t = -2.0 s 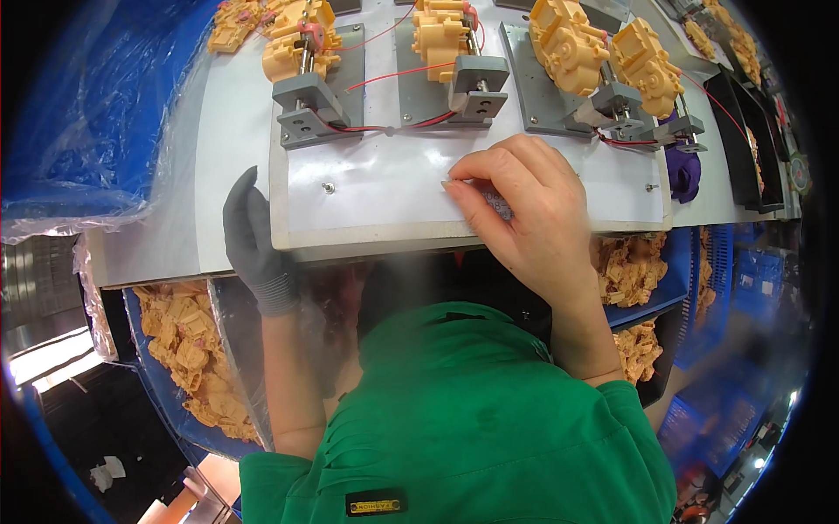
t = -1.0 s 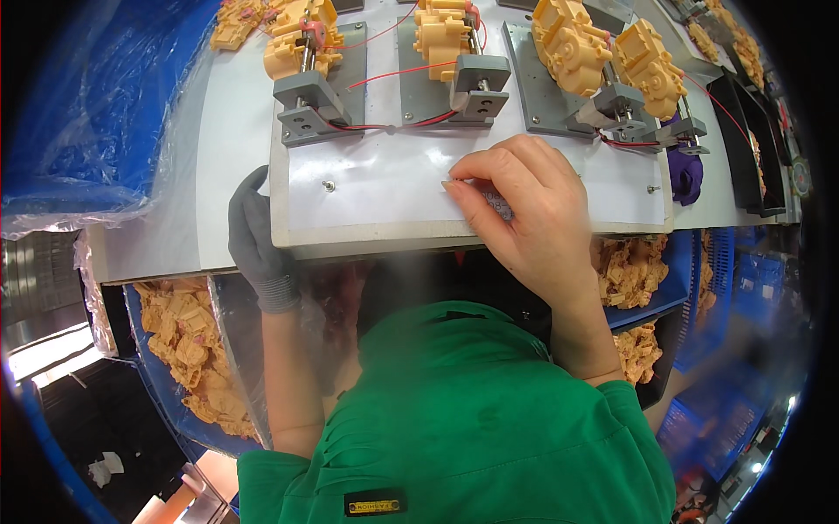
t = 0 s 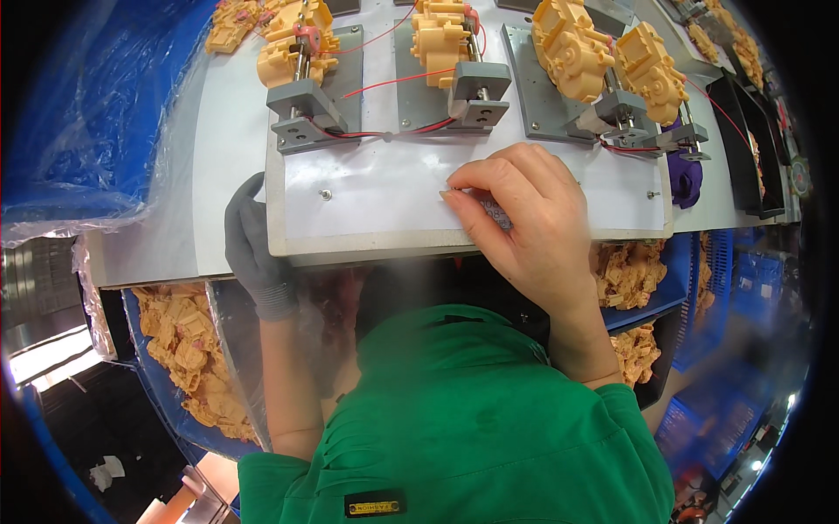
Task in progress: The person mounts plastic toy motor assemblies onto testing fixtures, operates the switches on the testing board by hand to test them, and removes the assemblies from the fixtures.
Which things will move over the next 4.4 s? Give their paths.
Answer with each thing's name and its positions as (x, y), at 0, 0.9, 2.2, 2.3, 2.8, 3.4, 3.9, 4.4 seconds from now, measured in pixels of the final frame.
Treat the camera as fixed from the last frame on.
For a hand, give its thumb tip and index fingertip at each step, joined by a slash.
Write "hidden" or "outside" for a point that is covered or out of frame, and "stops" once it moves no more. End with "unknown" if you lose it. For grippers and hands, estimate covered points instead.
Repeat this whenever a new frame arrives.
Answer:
left hand: (246, 203)/(258, 177) (153, 175)/(175, 143) (246, 191)/(239, 160) (256, 189)/(256, 162) (263, 180)/(271, 153) (268, 179)/(274, 152) (270, 195)/(279, 168) (257, 200)/(268, 175)
right hand: (458, 198)/(472, 191) (455, 202)/(461, 180) (463, 202)/(473, 190) (468, 204)/(476, 189) (481, 192)/(487, 182) (359, 228)/(341, 194) (352, 202)/(352, 192) (353, 213)/(346, 201)

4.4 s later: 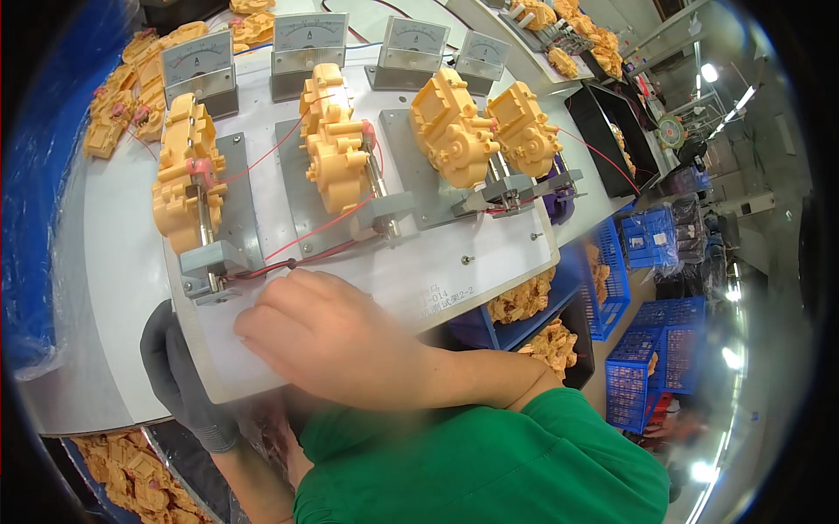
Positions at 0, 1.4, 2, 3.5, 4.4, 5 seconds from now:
yellow plastic motor gearbox: (186, 173) (186, 173) (186, 173) (186, 173) (187, 157) (111, 130)
left hand: (168, 338)/(168, 306) (174, 332)/(176, 297) (174, 332)/(174, 297) (173, 322)/(173, 290) (181, 106)/(174, 88) unknown
right hand: (276, 343)/(267, 334) (262, 344)/(262, 331) (257, 333)/(268, 326) (258, 343)/(263, 329) (239, 341)/(231, 265) (243, 395)/(224, 243)

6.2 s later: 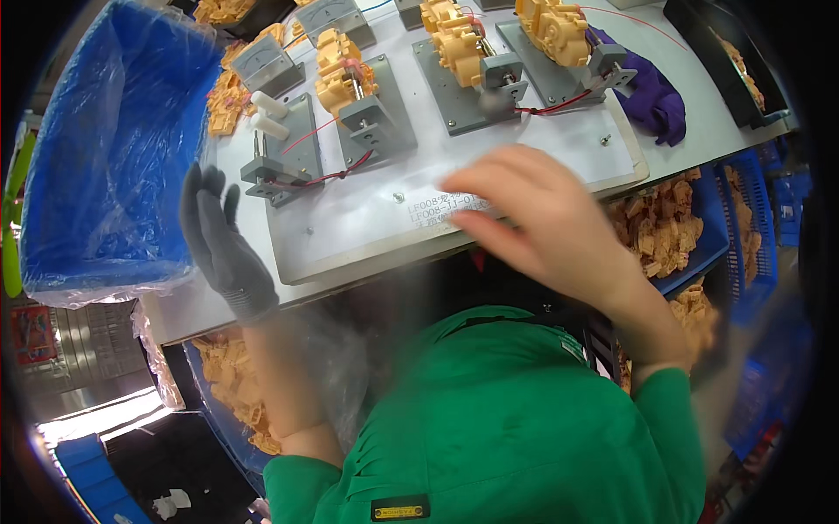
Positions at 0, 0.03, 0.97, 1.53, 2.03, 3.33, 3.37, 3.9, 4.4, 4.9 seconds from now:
yellow plastic motor gearbox: (342, 75) (342, 75) (342, 75) (342, 75) (342, 75) (342, 75) (342, 75) (342, 75) (350, 76) (88, 256)
left hand: (204, 200)/(197, 170) (200, 203)/(198, 175) (276, 252)/(249, 224) (272, 250)/(247, 225) (282, 246)/(250, 222) (281, 239)/(255, 213) (279, 240)/(255, 214) (183, 199)/(181, 171) (375, 61)/(354, 31) (85, 262)/(87, 228)
right hand: (471, 222)/(470, 191) (438, 223)/(438, 191) (401, 221)/(411, 208) (411, 219)/(414, 209) (410, 212)/(417, 213) (403, 206)/(415, 203) (402, 207)/(414, 204) (389, 203)/(397, 138) (387, 210)/(370, 153) (433, 198)/(426, 144)

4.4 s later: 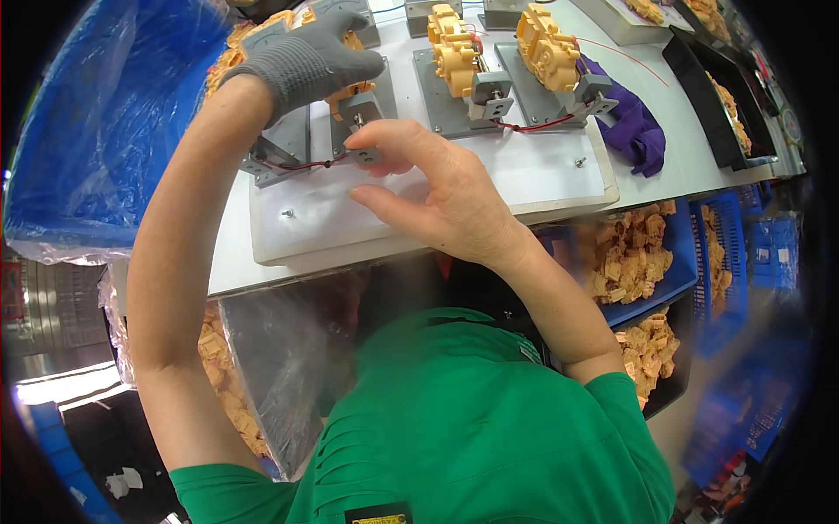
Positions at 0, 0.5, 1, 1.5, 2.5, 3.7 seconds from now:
yellow plastic motor gearbox: (347, 72) (72, 208) hidden hidden hidden hidden
left hand: (373, 62)/(358, 31) (69, 213)/(76, 180) (184, 412)/(186, 412) (220, 379)/(212, 376) (228, 249)/(192, 223) (231, 230)/(239, 211)
right hand: (363, 200)/(356, 144) (408, 194)/(408, 143) (513, 178)/(515, 162) (554, 181)/(552, 164) (502, 173)/(506, 167) (499, 180)/(501, 169)

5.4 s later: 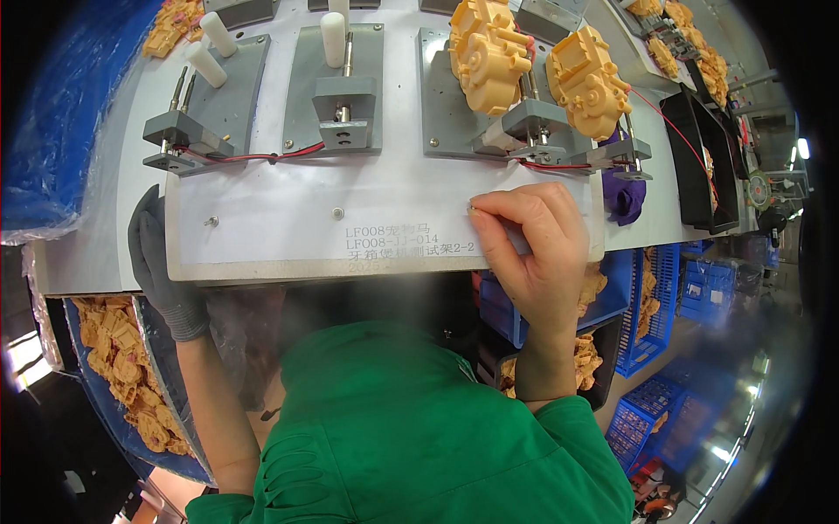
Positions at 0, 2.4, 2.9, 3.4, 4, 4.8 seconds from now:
left hand: (141, 224)/(155, 192) (144, 222)/(157, 192) (144, 222)/(155, 193) (143, 222)/(154, 192) (144, 226)/(151, 199) (104, 344)/(89, 324)
right hand: (479, 216)/(491, 206) (478, 213)/(489, 206) (478, 213)/(490, 207) (478, 212)/(489, 206) (478, 203)/(486, 182) (494, 200)/(494, 191)

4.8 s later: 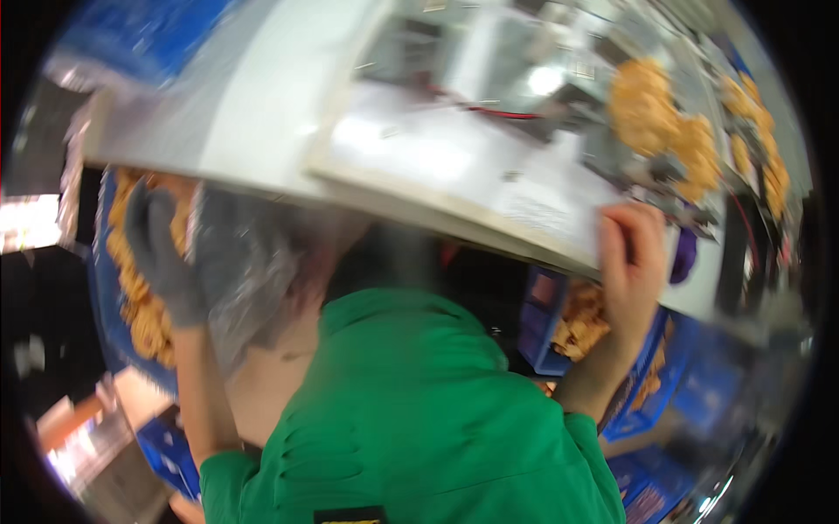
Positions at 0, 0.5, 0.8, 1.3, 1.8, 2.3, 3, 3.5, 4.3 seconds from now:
yellow plastic motor gearbox: (642, 105) (642, 105) (638, 111) outside hidden hidden hidden hidden hidden
left hand: (156, 208)/(146, 182) (626, 85)/(658, 13) (681, 132)/(655, 73) unknown
right hand: (607, 225)/(610, 218) (621, 220)/(637, 206) (624, 196)/(656, 178) (629, 212)/(660, 195) (654, 261)/(657, 250) (650, 268)/(653, 257) stops

